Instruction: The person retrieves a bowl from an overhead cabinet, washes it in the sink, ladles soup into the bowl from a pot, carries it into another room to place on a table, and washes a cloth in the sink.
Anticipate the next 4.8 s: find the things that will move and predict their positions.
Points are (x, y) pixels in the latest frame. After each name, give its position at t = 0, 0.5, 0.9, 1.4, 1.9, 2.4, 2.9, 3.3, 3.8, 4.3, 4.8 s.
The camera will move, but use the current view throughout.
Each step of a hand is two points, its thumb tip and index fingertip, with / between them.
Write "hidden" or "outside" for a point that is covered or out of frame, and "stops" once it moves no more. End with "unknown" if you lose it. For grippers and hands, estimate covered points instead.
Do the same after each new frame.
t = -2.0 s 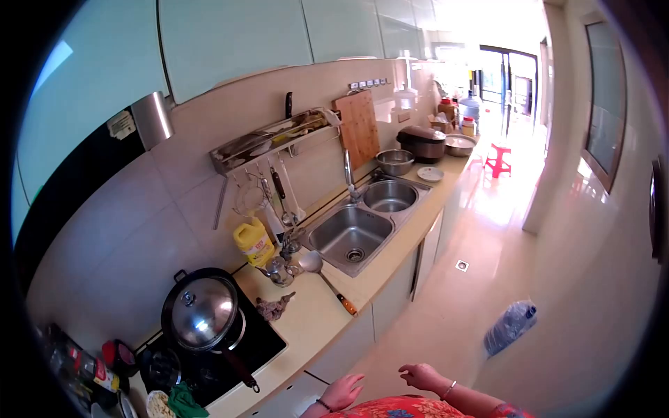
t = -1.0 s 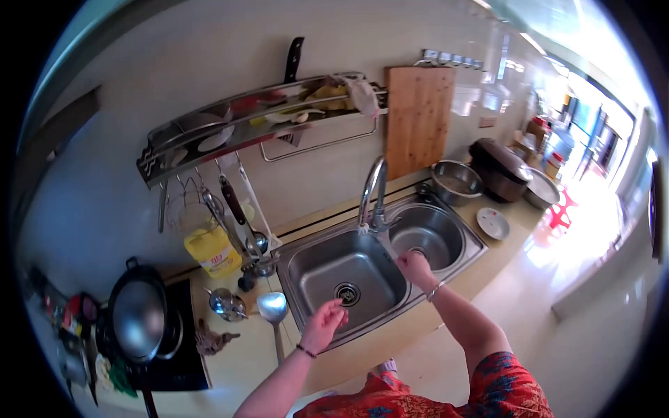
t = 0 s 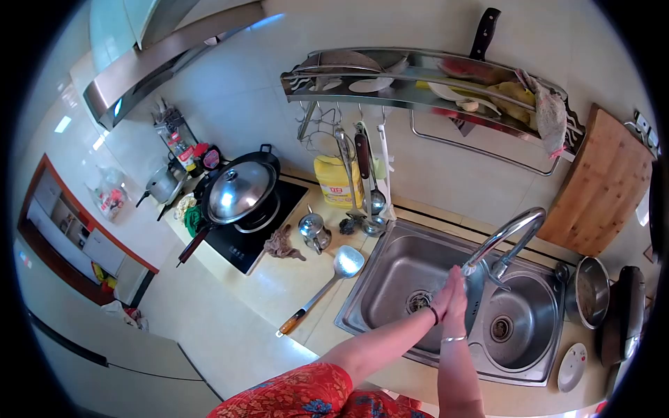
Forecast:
left hand: (458, 274)/(456, 276) (460, 289)/(464, 290) (465, 297)/(467, 284) (461, 320)/(469, 309) (443, 292)/(449, 280) (390, 315)/(405, 302) unknown
right hand: (469, 277)/(465, 271) (463, 282)/(456, 276) (469, 287)/(469, 287) (463, 290)/(456, 297) (506, 274)/(502, 287) (410, 346)/(417, 334) (372, 378)/(376, 369) (425, 341)/(441, 321) unknown

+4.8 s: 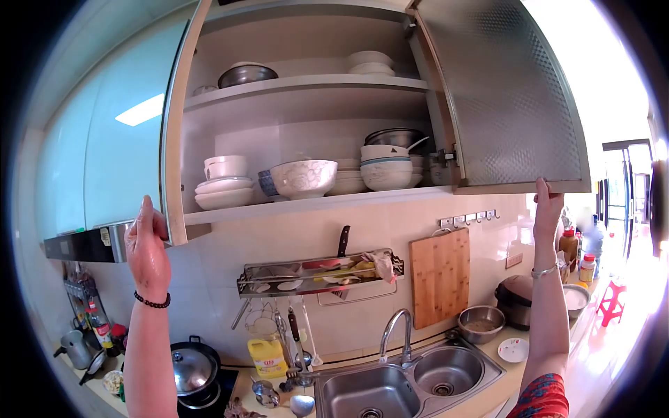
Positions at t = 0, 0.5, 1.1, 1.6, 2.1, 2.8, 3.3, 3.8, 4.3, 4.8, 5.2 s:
white bowl with leaf pattern: (384, 150) (384, 150) (384, 150) (390, 150) (389, 146) (383, 138) (372, 128) (364, 214) (358, 349) (354, 415) outside
white plastic spoon: (418, 142) (418, 142) (418, 142) (419, 138) (416, 129) (422, 130) (412, 133) (418, 140) (415, 148) stops
pale blue cabinet door (left-hinged): (180, 120) (211, 114) (239, 122) (241, 128) stops
pale blue cabinet door (right-hinged, textured inside): (507, 99) (509, 102) (513, 131) (513, 131) (513, 131) (513, 131) (513, 131) (513, 131) (513, 131) (513, 131) (516, 147)
left hand: (141, 199)/(152, 233) (201, 199)/(205, 229) (282, 211)/(280, 211) (389, 147)/(385, 136) (391, 146)/(383, 147) (392, 129)/(374, 139) (381, 114)/(360, 123) (367, 202)/(348, 206) (373, 376)/(350, 365) outside/(343, 416) outside
right hand: (540, 179)/(543, 181) (538, 187)/(535, 188) (413, 148)/(420, 162) (407, 138)/(408, 144) (421, 122)/(423, 123) (429, 119)/(432, 122) (419, 124)/(418, 128) (404, 141)/(408, 150) (380, 341)/(368, 353) (415, 381)/(415, 377) (588, 179)/(582, 167)

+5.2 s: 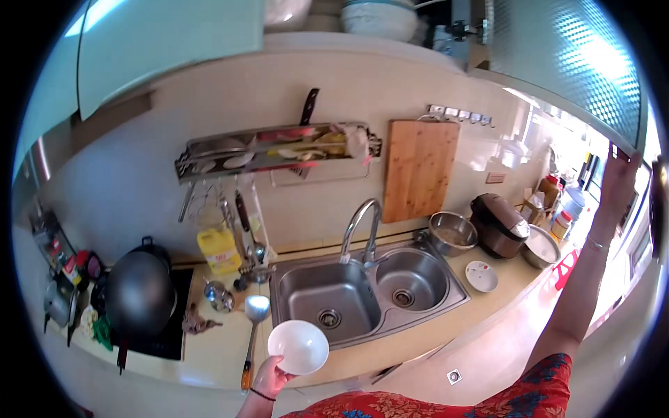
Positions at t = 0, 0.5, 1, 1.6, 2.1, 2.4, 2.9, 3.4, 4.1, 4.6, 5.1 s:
white bowl with leaf pattern: (298, 347) (318, 333) (326, 306) (343, 283) (344, 285) (346, 300) (341, 298) (350, 299) (342, 293) stops
pale blue cabinet door (right-hinged, textured inside): (565, 61) (484, 39) (381, 72) hidden hidden hidden hidden hidden hidden hidden hidden
left hand: (280, 357)/(287, 350) (301, 342)/(306, 334) (317, 317)/(321, 312) (339, 294)/(337, 288) (341, 298)/(336, 291) (335, 306)/(336, 301) (328, 297)/(323, 293) (345, 301)/(344, 291) (341, 306)/(331, 303) (329, 302)/(326, 297) (333, 301)/(332, 296)
right hand: (635, 153)/(631, 137) (476, 24)/outside (369, 235)/(371, 234) (381, 262)/(382, 265) (334, 294)/(330, 294) (337, 283)/(335, 274) (352, 297)/(347, 294) (359, 288)/(356, 293) (348, 295)/(346, 297) (348, 287)/(346, 282) (349, 303)/(348, 298)

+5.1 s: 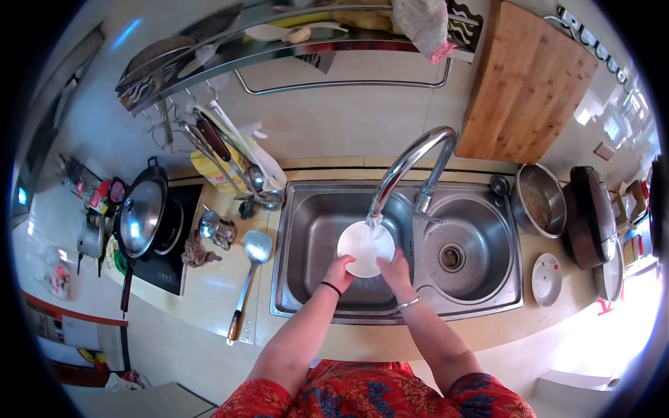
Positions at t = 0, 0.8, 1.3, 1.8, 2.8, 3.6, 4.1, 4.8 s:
white bowl with leaf pattern: (366, 249) (369, 251) (356, 249) (326, 284) (158, 389) (117, 376) (66, 293) (65, 232)
left hand: (353, 258)/(356, 246) (366, 269)/(371, 259) (341, 256)/(342, 236) (318, 293)/(326, 272) (165, 402)/(163, 392) (118, 380)/(122, 379) (67, 298)/(67, 297) (68, 239)/(63, 233)
right hand: (374, 265)/(377, 254) (400, 239)/(385, 236) (425, 226)/(420, 225) (399, 279)/(399, 264) (163, 374)/(171, 373) (105, 325)/(109, 324) (91, 298)/(94, 296) (82, 259)/(82, 253)

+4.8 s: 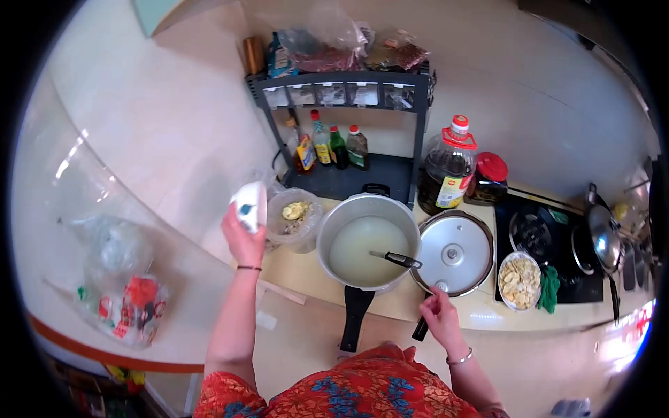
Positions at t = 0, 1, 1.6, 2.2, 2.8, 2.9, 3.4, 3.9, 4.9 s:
white bowl with leaf pattern: (249, 206) (248, 303) (261, 300) (270, 280) (329, 232) (336, 232) (313, 241) (289, 269) (308, 251)
metal ladle with black handle: (389, 256) (379, 246) (375, 265) (379, 257) (389, 230) (383, 238) (392, 244) (395, 264) (400, 228)
left hand: (256, 230)/(237, 208) (240, 316)/(238, 307) (247, 312)/(253, 301) (249, 285)/(261, 276) (315, 226)/(309, 226) (320, 226)/(319, 229) (297, 244)/(299, 240) (269, 272)/(275, 265) (286, 252)/(292, 251)
right hand: (421, 308)/(430, 291) (385, 279)/(385, 266) (399, 272)/(400, 267) (424, 256)/(419, 256) (457, 232)/(448, 230) (445, 250)/(440, 244) (412, 297)/(412, 283) (417, 267)/(416, 260) (471, 217)/(460, 219)

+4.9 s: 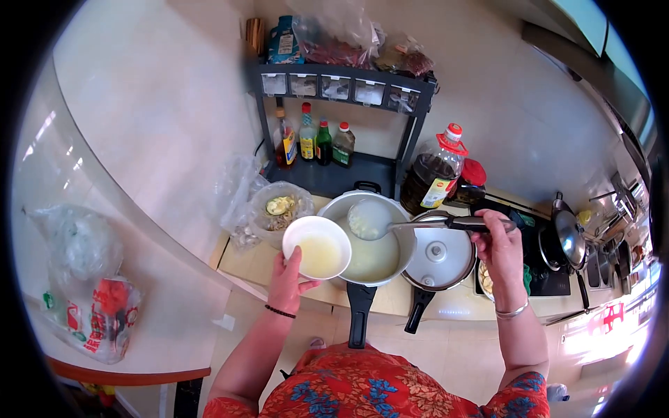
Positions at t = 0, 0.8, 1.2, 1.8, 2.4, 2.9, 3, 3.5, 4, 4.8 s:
white bowl with leaf pattern: (317, 248) (327, 248) (293, 264) (296, 260) (347, 236) (339, 238) (330, 242) (293, 266) (290, 269) (331, 244)
metal ladle with black handle: (418, 224) (414, 244) (391, 253) (393, 251) (416, 222) (418, 230) (409, 238) (382, 244) (376, 257) (430, 214)
left hand: (297, 248)/(295, 247) (303, 249)/(310, 247) (267, 268)/(278, 262) (270, 264)/(282, 259) (324, 231)/(330, 235) (314, 238)/(321, 236) (305, 244)/(313, 240) (266, 270)/(278, 262) (263, 273)/(276, 265) (305, 246)/(315, 243)
right hand: (489, 213)/(477, 215) (439, 288)/(441, 278) (418, 262)/(417, 257) (448, 245)/(440, 248) (494, 217)/(482, 218) (443, 291)/(446, 280) (429, 278)/(430, 267) (401, 255)/(401, 252) (422, 252)/(414, 253) (508, 201)/(494, 205)

